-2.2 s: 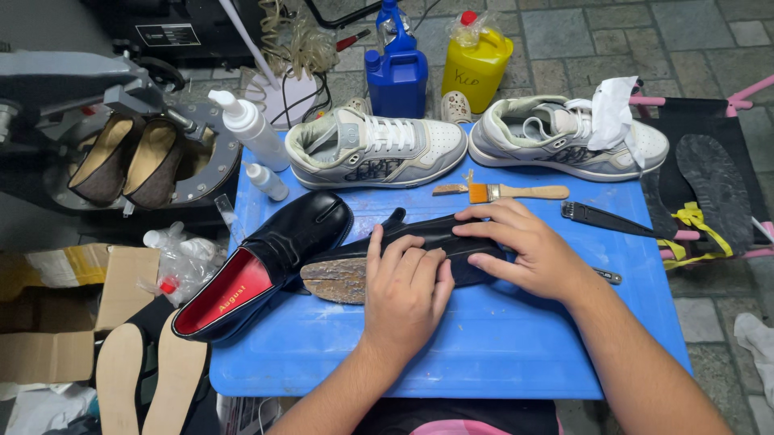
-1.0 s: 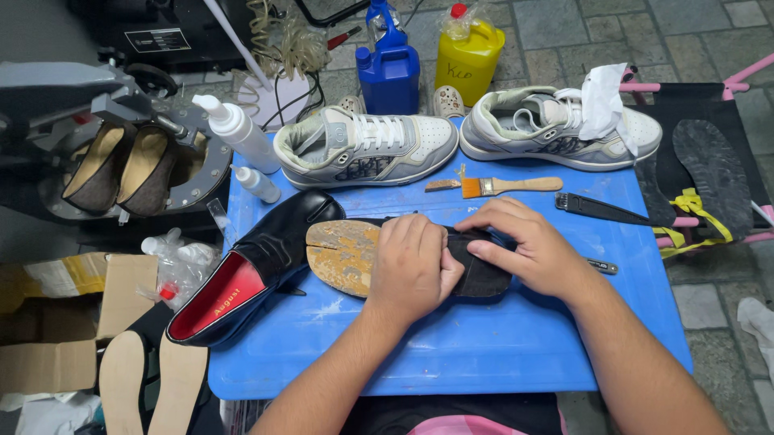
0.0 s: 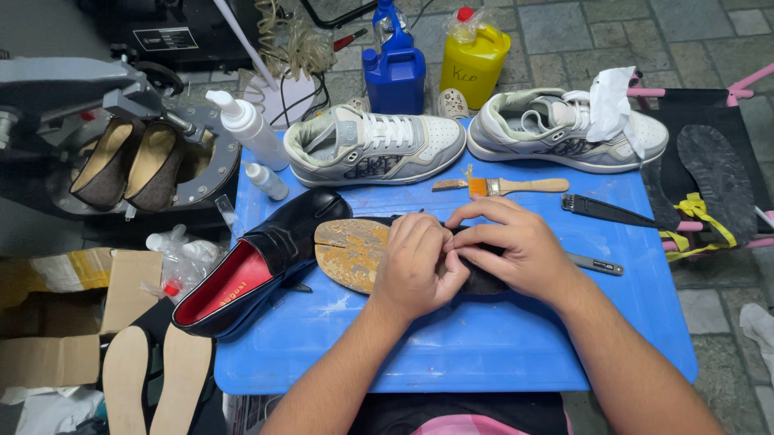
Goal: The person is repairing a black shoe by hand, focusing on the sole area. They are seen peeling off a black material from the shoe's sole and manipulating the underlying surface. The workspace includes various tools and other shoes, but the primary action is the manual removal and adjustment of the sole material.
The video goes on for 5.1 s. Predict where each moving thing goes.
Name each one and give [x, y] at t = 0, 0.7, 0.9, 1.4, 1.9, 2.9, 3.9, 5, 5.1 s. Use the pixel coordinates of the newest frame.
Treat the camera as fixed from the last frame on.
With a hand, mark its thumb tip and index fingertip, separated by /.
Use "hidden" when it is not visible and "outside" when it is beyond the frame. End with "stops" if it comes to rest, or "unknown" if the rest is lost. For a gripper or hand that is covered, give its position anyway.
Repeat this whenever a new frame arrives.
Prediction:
right hand: [462, 258]/[456, 245] [463, 255]/[464, 246] [465, 256]/[465, 247] [467, 252]/[468, 247] [490, 220]/[470, 223] [480, 233]/[467, 230] [476, 256]/[455, 231] [460, 258]/[451, 248] [460, 259]/[452, 249]

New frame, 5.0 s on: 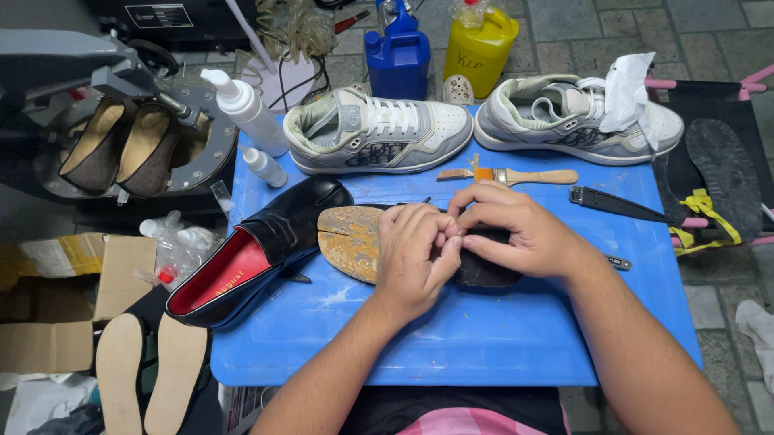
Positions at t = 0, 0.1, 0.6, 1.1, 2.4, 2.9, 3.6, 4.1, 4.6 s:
left hand: [460, 241]/[453, 235] [459, 239]/[451, 235] [459, 257]/[452, 236] [470, 251]/[459, 242] [448, 228]/[437, 230] [439, 240]/[425, 206] [464, 228]/[467, 215] [454, 234]/[458, 218] [491, 263]/[498, 245]
right hand: [468, 248]/[459, 237] [468, 248]/[460, 239] [472, 246]/[471, 239] [474, 244]/[471, 237] [480, 248]/[467, 234] [493, 251]/[479, 215] [497, 200]/[478, 197] [484, 209]/[466, 202] [503, 259]/[479, 212]

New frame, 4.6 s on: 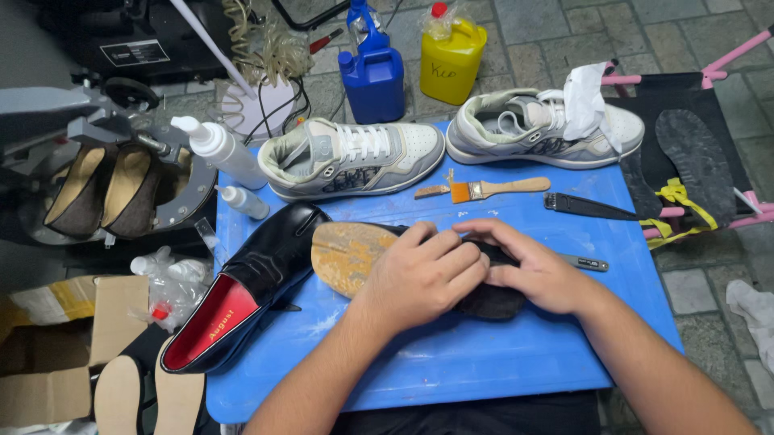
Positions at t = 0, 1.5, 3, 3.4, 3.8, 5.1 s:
black loafer with worn tan sole: [415, 269] [431, 215] [420, 323] [408, 311] stops
black loafer with red insole: [246, 288] [269, 270] [405, 231] stops
left hand: [471, 281]/[476, 263] [271, 319]/[223, 278] [386, 269]/[381, 250] [475, 340]/[460, 301] [482, 322]/[474, 307] [483, 311]/[477, 307]
right hand: [485, 274]/[460, 228] [461, 276]/[463, 199] [489, 333]/[469, 314] [482, 315]/[483, 306] [484, 305]/[487, 295] [485, 294]/[487, 293]

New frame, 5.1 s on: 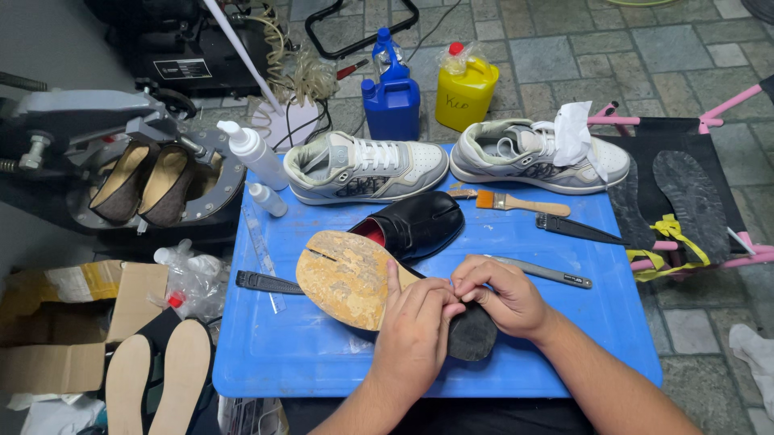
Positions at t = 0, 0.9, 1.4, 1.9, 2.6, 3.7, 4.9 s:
left hand: [457, 304]/[452, 300] [444, 296]/[452, 288] [464, 315]/[461, 291] [466, 304]/[460, 302] [463, 302]/[460, 300] [450, 297]/[441, 285] [467, 317]/[455, 293]
right hand: [464, 293]/[464, 292] [465, 300]/[468, 300] [471, 293]/[477, 293] [470, 292]/[476, 289] [472, 308]/[469, 302] [474, 293]/[466, 289] [472, 293]/[481, 286]

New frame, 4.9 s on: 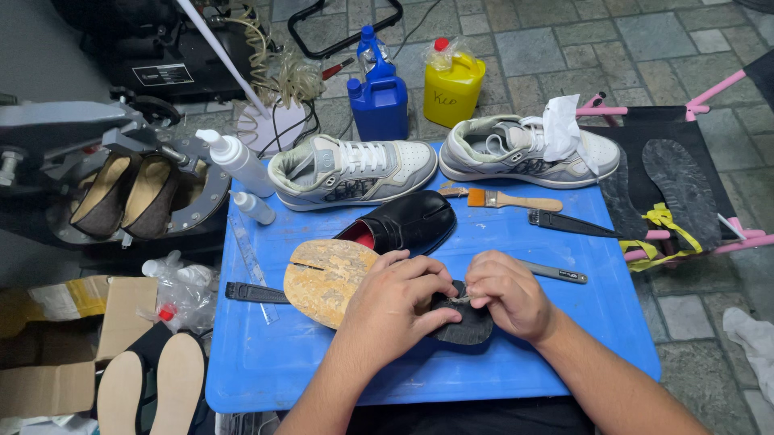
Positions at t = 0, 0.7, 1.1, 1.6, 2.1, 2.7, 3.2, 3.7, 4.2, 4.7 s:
left hand: [460, 319]/[447, 295] [470, 296]/[460, 288] [462, 292]/[457, 287] [455, 279]/[450, 275] [448, 289]/[455, 271] [477, 296]/[464, 284] [471, 289]/[463, 290] [467, 287]/[461, 290] [458, 285]/[456, 285] [462, 312]/[461, 285]
right hand: [465, 294]/[473, 287] [472, 288]/[474, 265] [476, 279]/[461, 273] [470, 290]/[466, 287] [500, 260]/[499, 264] [487, 267]/[489, 263] [490, 335]/[466, 281] [478, 316]/[462, 287] [467, 307]/[466, 296] [472, 296]/[474, 290]

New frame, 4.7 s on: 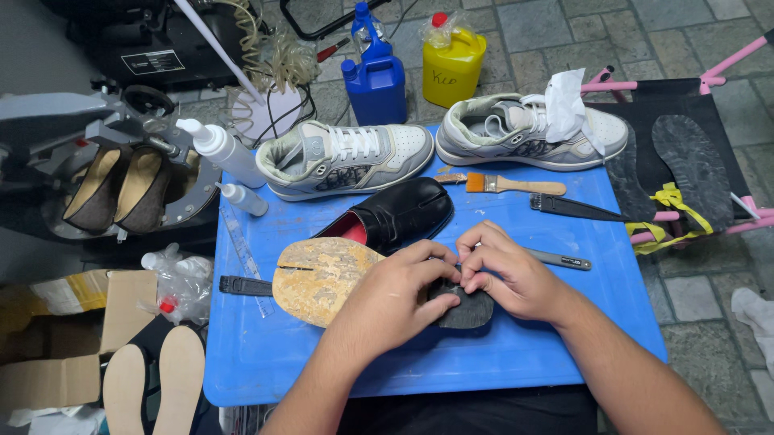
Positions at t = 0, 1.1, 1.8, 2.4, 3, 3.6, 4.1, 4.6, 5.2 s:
left hand: [458, 305]/[456, 277] [460, 302]/[456, 281] [465, 285]/[456, 281] [458, 267]/[455, 258] [472, 264]/[476, 251] [472, 249]/[468, 240] [479, 235]/[470, 228] [466, 265]/[471, 245] [479, 283]/[483, 277]
right hand: [469, 288]/[471, 281] [468, 272]/[473, 269] [480, 262]/[485, 261] [484, 253]/[489, 257] [487, 249]/[501, 251] [503, 244]/[495, 241] [473, 258]/[482, 255] [494, 245]/[498, 251] [499, 228]/[501, 235]

